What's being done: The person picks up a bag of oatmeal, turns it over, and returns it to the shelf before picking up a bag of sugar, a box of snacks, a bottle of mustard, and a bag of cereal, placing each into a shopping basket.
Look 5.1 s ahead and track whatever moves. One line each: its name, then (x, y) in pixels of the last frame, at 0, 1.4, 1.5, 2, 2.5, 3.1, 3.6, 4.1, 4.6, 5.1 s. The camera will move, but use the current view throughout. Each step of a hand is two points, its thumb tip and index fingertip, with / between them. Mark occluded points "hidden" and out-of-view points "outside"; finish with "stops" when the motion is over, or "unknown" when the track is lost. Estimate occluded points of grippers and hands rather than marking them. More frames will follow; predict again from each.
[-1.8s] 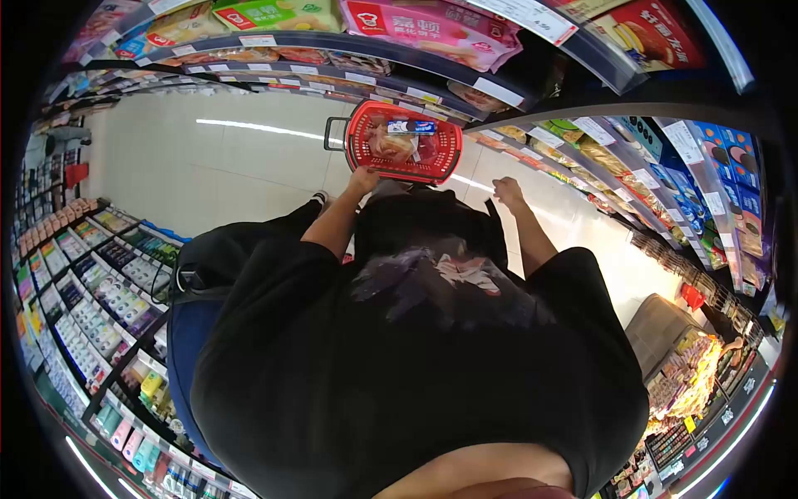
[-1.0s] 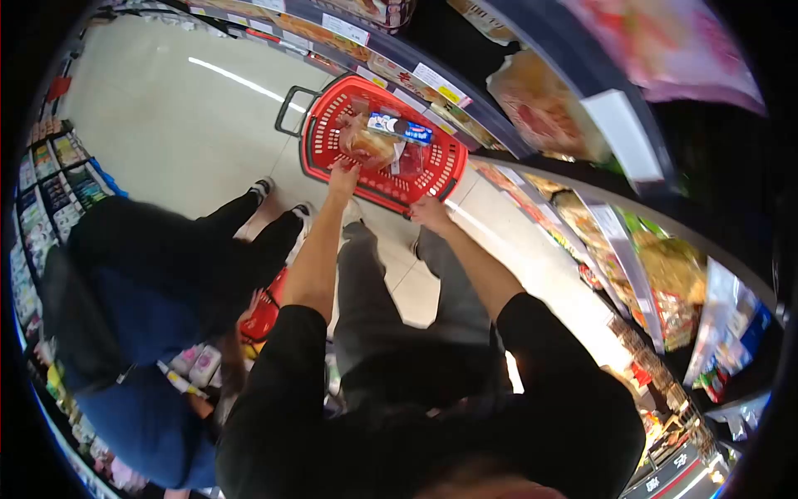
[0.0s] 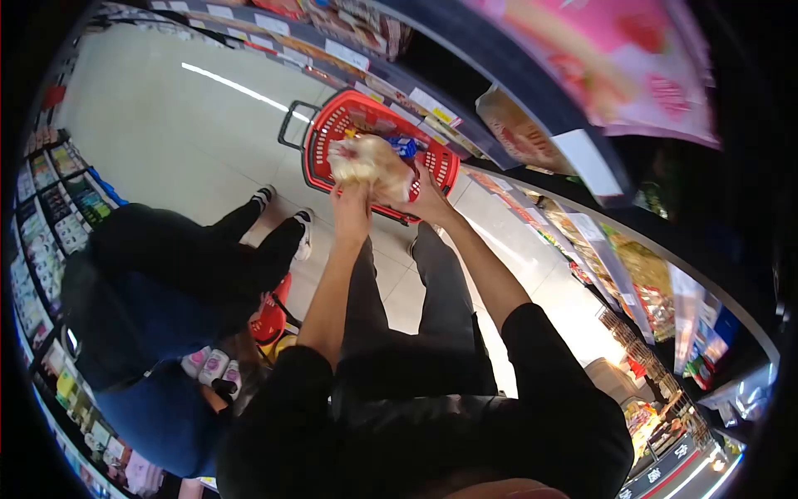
red shopping basket: (378, 152) (378, 152) (378, 152) (378, 152) (378, 152) (378, 152) (306, 129) (259, 96) (236, 80) (228, 70)
clear bag of bread: (372, 168) (446, 98) (446, 99) (443, 85) (443, 85) (443, 85) (443, 85) hidden hidden hidden
left hand: (368, 195)/(368, 189) (456, 63)/(457, 40) (448, 68)/(451, 50) (398, 79)/(394, 70) (303, 233)/(305, 238) (307, 188)/(310, 191) (293, 176)/(298, 181) (263, 111)/(267, 120) (197, 87)/(201, 94) (178, 50)/(183, 55)
right hand: (396, 205)/(420, 161) (480, 89)/(486, 82) (474, 91)/(484, 82) (470, 171)/(497, 147) (466, 337)/(469, 343) (461, 269)/(467, 266) (466, 256)/(470, 270) (430, 144)/(432, 157) (377, 141)/(382, 153) (306, 43)/(312, 55)

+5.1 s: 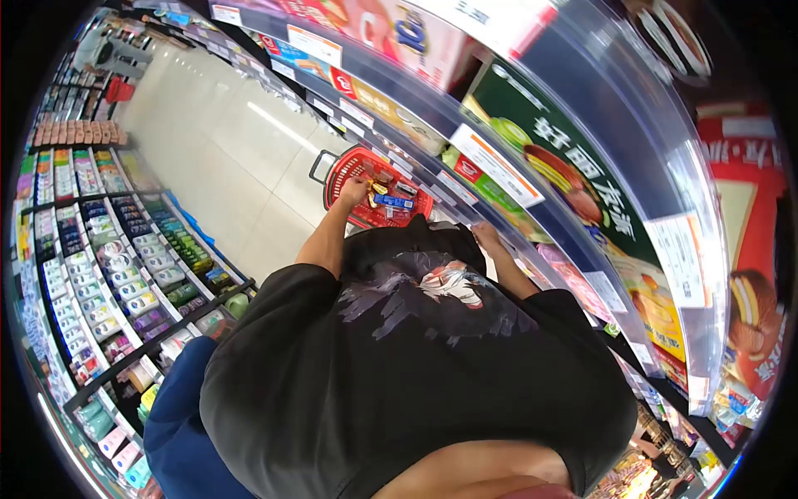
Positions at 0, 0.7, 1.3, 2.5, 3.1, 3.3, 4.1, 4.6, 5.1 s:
red shopping basket: (379, 191) (341, 163) (341, 163) (341, 163) (341, 163) (341, 163) (230, 99) (238, 100) (238, 100)
left hand: (367, 182)/(369, 186) (250, 156)/(254, 158) (229, 158)/(233, 161) (176, 134)/(180, 136) (162, 115)/(166, 116) (161, 105)/(164, 107) (205, 77)/(207, 77) (220, 94)/(222, 95) (237, 98)/(237, 106)
right hand: (472, 227)/(472, 233) (383, 176)/(386, 181) (322, 158)/(328, 161) (236, 133)/(244, 136) (228, 111)/(233, 114) (215, 97)/(220, 100) (233, 115)/(243, 123) (223, 103)/(231, 102) (236, 109)/(244, 105)

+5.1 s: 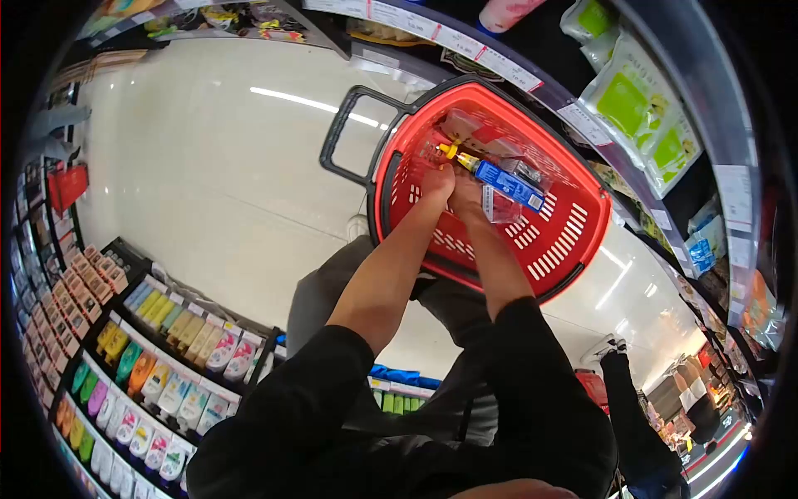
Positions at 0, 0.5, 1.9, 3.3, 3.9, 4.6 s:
honey bottle with yellow cap: (449, 185) (547, 461) hidden hidden hidden hidden
left hand: (448, 163)/(439, 177) outside/(554, 473) unknown
right hand: (446, 189)/(459, 172) outside/(582, 457) unknown

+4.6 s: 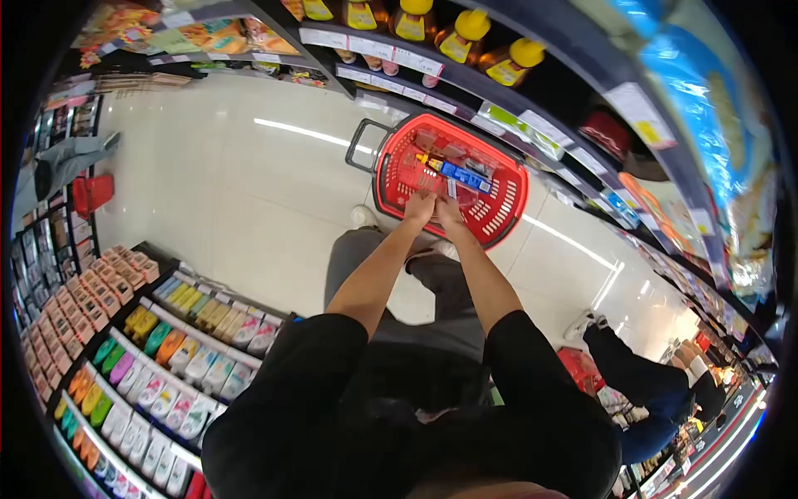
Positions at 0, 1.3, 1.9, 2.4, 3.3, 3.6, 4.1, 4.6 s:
honey bottle with yellow cap: (434, 163) (493, 221) (552, 108) (552, 102) (551, 92) stops
left hand: (437, 194)/(433, 196) (503, 241)/(499, 204) (539, 110)/(543, 102) (539, 97)/(547, 92) (413, 171)/(415, 170) (422, 163)/(420, 147) (428, 166)/(430, 163) (473, 411)/(469, 393)
right hand: (437, 196)/(431, 199) (504, 207)/(505, 181) (569, 103)/(573, 89) (548, 92)/(543, 85) (508, 196)/(510, 191) (457, 169)/(463, 155) (449, 176)/(451, 173) (481, 391)/(511, 320)

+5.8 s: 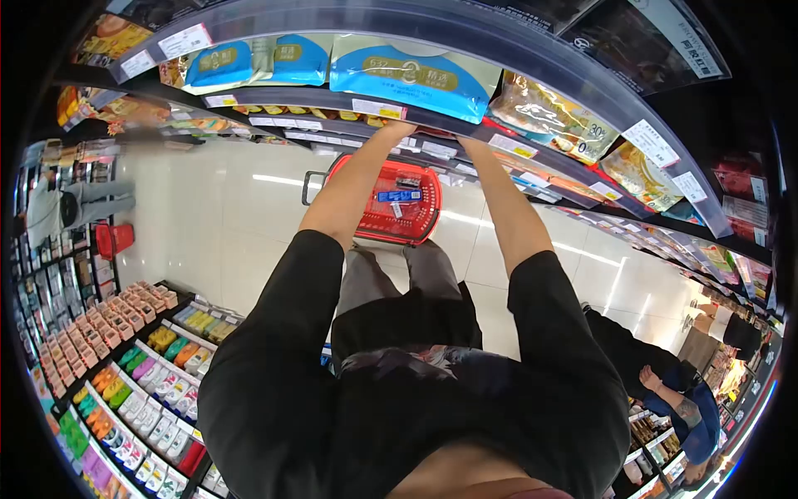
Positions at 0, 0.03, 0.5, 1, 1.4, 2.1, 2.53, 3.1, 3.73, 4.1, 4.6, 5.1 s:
left hand: (437, 114)/(428, 106) (440, 112)/(432, 104) (428, 130)/(425, 120) (279, 294)/(281, 295) (233, 297)/(238, 297) (239, 296)/(243, 296) (211, 248)/(216, 246) (138, 196)/(143, 194) (120, 129)/(122, 121) (135, 135)/(140, 128) (169, 99)/(172, 86) (164, 95)/(169, 94)
right hand: (454, 110)/(462, 102) (455, 109)/(463, 100) (454, 132)/(461, 125) (430, 287)/(448, 282) (383, 281)/(402, 275) (362, 252)/(380, 248) (308, 183)/(314, 183) (224, 197)/(233, 195) (137, 109)/(145, 96) (161, 131)/(167, 125) (195, 93)/(212, 76) (179, 85)/(200, 72)

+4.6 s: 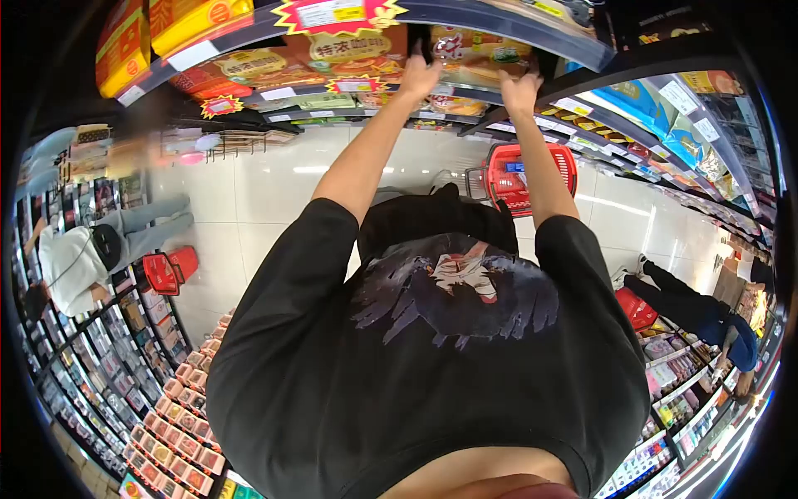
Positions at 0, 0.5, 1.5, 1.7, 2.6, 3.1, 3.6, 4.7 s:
green and gold Goldroast cereal bag: (479, 57) (483, 60) (482, 146) (470, 152) (500, 228) (595, 267) (598, 269) (601, 197)
left hand: (441, 63)/(422, 44) (457, 57)/(438, 56) (459, 208)/(442, 156) (411, 217)/(415, 190) (409, 280)/(409, 274) (507, 291)/(507, 287) (603, 315)/(591, 281) (595, 242)/(567, 210)
right hand: (503, 73)/(532, 64) (504, 58)/(515, 51) (530, 184)/(522, 164) (517, 207)/(511, 175) (545, 279)/(540, 241) (606, 311)/(605, 276) (589, 316)/(613, 292) (598, 245)/(609, 226)

